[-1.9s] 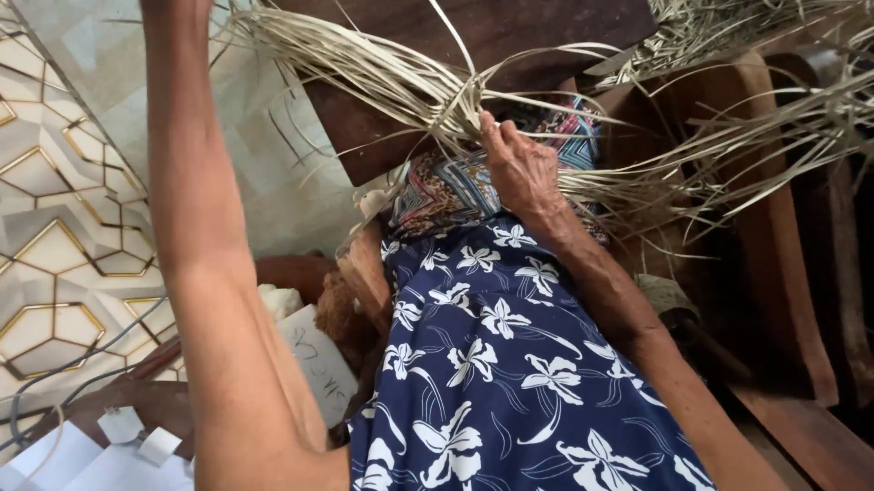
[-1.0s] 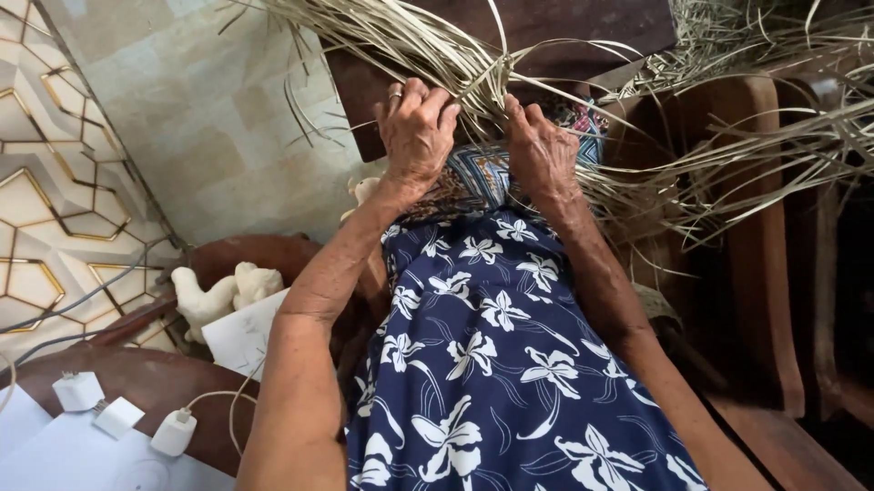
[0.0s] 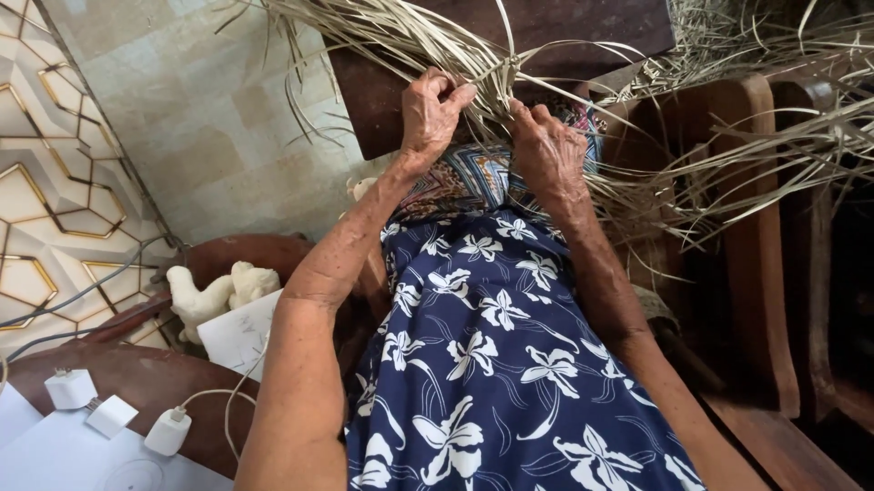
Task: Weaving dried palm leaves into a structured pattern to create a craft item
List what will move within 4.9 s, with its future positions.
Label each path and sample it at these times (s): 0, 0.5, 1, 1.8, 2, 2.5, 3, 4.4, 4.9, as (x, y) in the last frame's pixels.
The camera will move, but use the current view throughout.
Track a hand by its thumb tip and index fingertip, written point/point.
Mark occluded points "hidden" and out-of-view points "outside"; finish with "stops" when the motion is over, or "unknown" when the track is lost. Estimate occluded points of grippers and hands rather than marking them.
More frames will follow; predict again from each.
left hand: (473, 87)/(463, 97) (480, 85)/(457, 115) (482, 111)/(466, 101) (466, 107)/(463, 104) (459, 108)/(464, 104) (474, 104)/(473, 114) (471, 102)/(468, 118) (475, 98)/(469, 112) (474, 96)/(474, 112)
right hand: (512, 123)/(512, 98) (509, 73)/(496, 54) (501, 86)/(489, 55) (494, 89)/(491, 52) (494, 91)/(493, 53) (495, 88)/(496, 51) (502, 81)/(501, 48) (478, 92)/(476, 94) (483, 120)/(486, 117)

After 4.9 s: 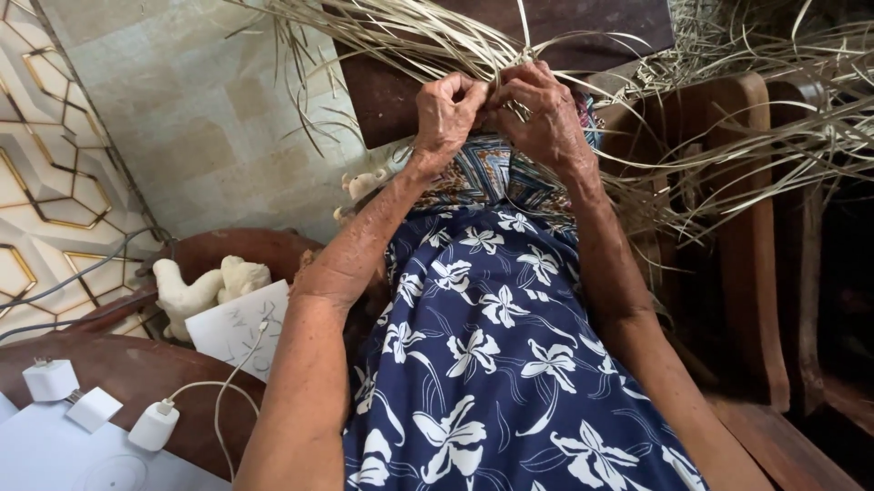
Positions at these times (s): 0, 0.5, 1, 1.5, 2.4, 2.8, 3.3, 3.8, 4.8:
partly woven bunch of dried palm leaf strips: (500, 76) (503, 78) (502, 79) (489, 88) (485, 80) (482, 79) (491, 79) (498, 87) (496, 80)
left hand: (482, 86)/(480, 102) (476, 83)/(474, 104) (480, 81)/(474, 99) (478, 87)/(480, 97) (482, 78)/(482, 77) (479, 83)/(479, 78) (482, 78)/(469, 101) (477, 80)/(467, 105) (479, 79)/(462, 106)
right hand: (491, 108)/(494, 105) (501, 101)/(498, 101) (495, 104)/(502, 112) (476, 73)/(494, 89) (493, 56)/(499, 52) (484, 65)/(486, 66) (496, 84)/(500, 88) (517, 71)/(521, 79) (496, 103)/(500, 102)

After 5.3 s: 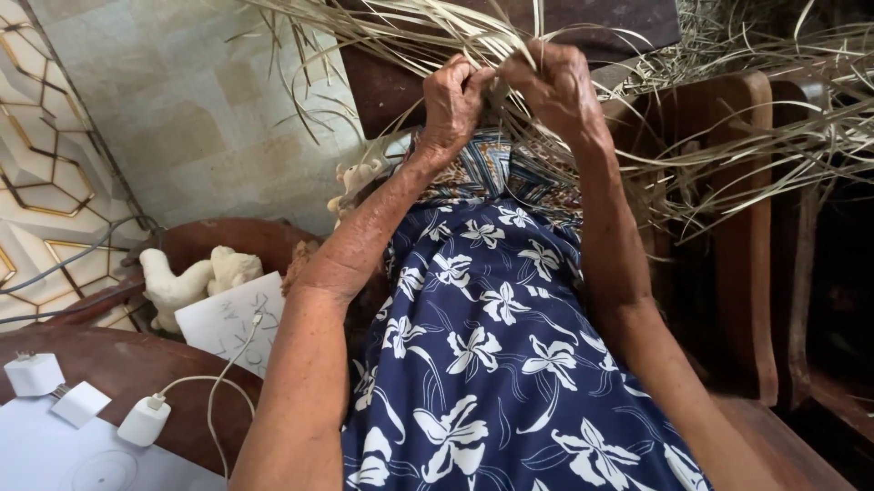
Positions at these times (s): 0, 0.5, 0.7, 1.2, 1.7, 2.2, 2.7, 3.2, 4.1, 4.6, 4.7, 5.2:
left hand: (487, 68)/(478, 88) (487, 67)/(483, 76) (488, 70)/(484, 55) (486, 68)/(486, 69) (497, 72)/(490, 72) (486, 68)/(486, 68) (481, 72)/(481, 88) (490, 72)/(479, 65) (492, 65)/(484, 54) (490, 71)/(488, 67) (481, 67)/(483, 63) (483, 71)/(481, 84)
right hand: (505, 63)/(506, 87) (495, 48)/(502, 50) (491, 66)/(493, 59) (503, 43)/(510, 50) (497, 59)/(505, 61) (506, 77)/(507, 77) (521, 77)/(539, 80) (503, 93)/(506, 103) (498, 63)/(504, 63) (497, 79)/(510, 77) (504, 84)/(518, 81) (516, 75)/(532, 76)

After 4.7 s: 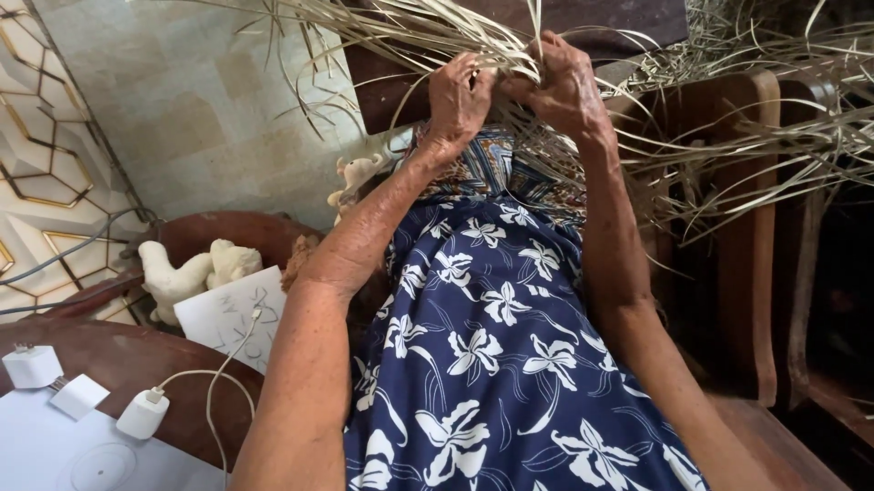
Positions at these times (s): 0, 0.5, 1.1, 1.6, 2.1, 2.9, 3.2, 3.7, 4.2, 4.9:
partly woven bunch of dried palm leaf strips: (505, 68) (509, 73) (513, 78) (513, 81) (502, 75) (511, 71) (515, 76) (517, 86) (517, 96) (522, 86)
left hand: (485, 61)/(487, 56) (487, 65)/(485, 78) (489, 70)/(486, 85) (490, 70)/(493, 78) (506, 70)/(506, 70) (496, 70)/(493, 68) (493, 69)/(489, 74) (500, 76)/(493, 85) (491, 79)/(487, 97) (501, 74)/(495, 82)
right hand: (508, 78)/(523, 76) (521, 70)/(537, 70) (507, 91)/(519, 91) (511, 100)/(522, 79) (491, 71)/(501, 80) (503, 83)/(510, 66) (508, 97)/(515, 92) (518, 94)/(525, 102) (520, 108)/(521, 108) (513, 97)/(525, 124)

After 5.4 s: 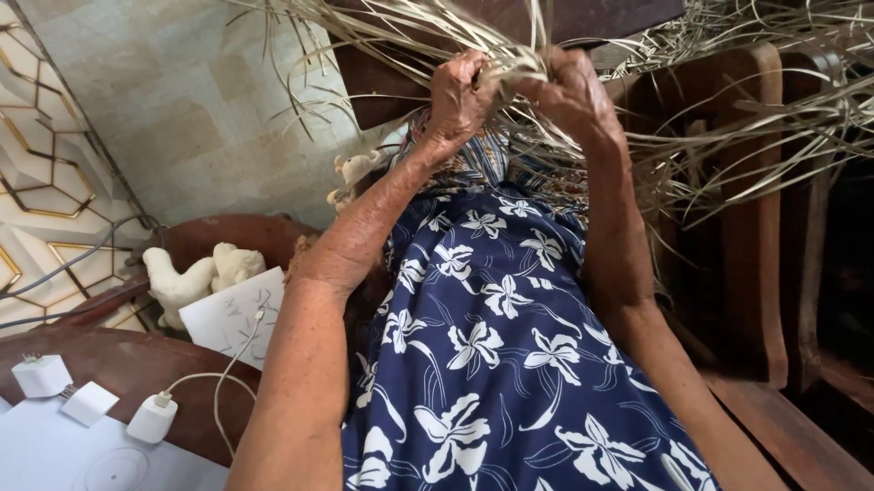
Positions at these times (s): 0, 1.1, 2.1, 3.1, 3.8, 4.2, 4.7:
right hand: (512, 77)/(522, 97) (498, 91)/(509, 73) (513, 96)/(528, 113) (501, 64)/(520, 61) (501, 104)/(507, 95) (527, 81)/(540, 92) (504, 98)/(517, 112)

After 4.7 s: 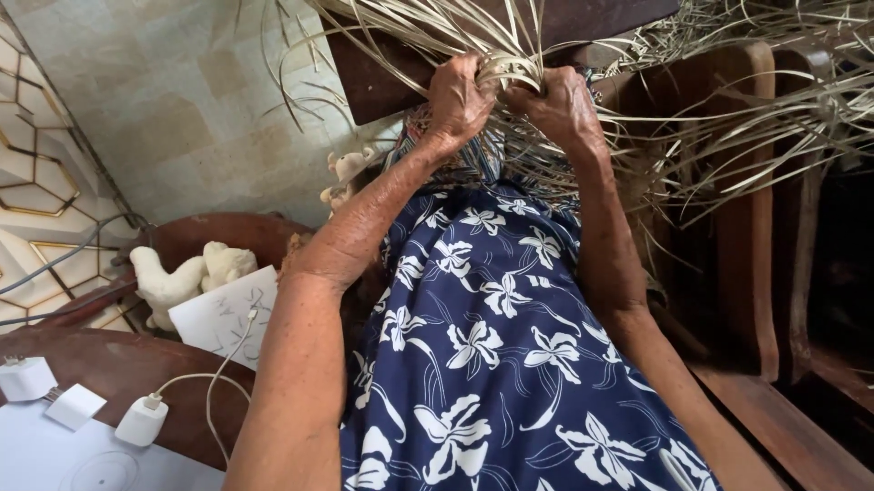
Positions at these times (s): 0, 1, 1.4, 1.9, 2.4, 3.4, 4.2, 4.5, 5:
partly woven bunch of dried palm leaf strips: (511, 74) (507, 61) (506, 65) (514, 68) (516, 26) (525, 32) (526, 29) (522, 19) (524, 26)
left hand: (492, 67)/(486, 81) (499, 68)/(498, 57) (496, 69)/(491, 65) (500, 69)/(491, 77) (498, 26)/(480, 33) (502, 24)/(495, 24) (509, 30)/(504, 26) (517, 43)/(512, 33) (519, 44)/(510, 25)
right hand: (502, 92)/(515, 107) (507, 51)/(522, 48) (510, 64)/(509, 56) (511, 85)/(513, 79) (508, 49)/(512, 27) (526, 45)/(531, 47) (533, 29)/(548, 53) (542, 27)/(547, 39) (544, 31)/(540, 33)

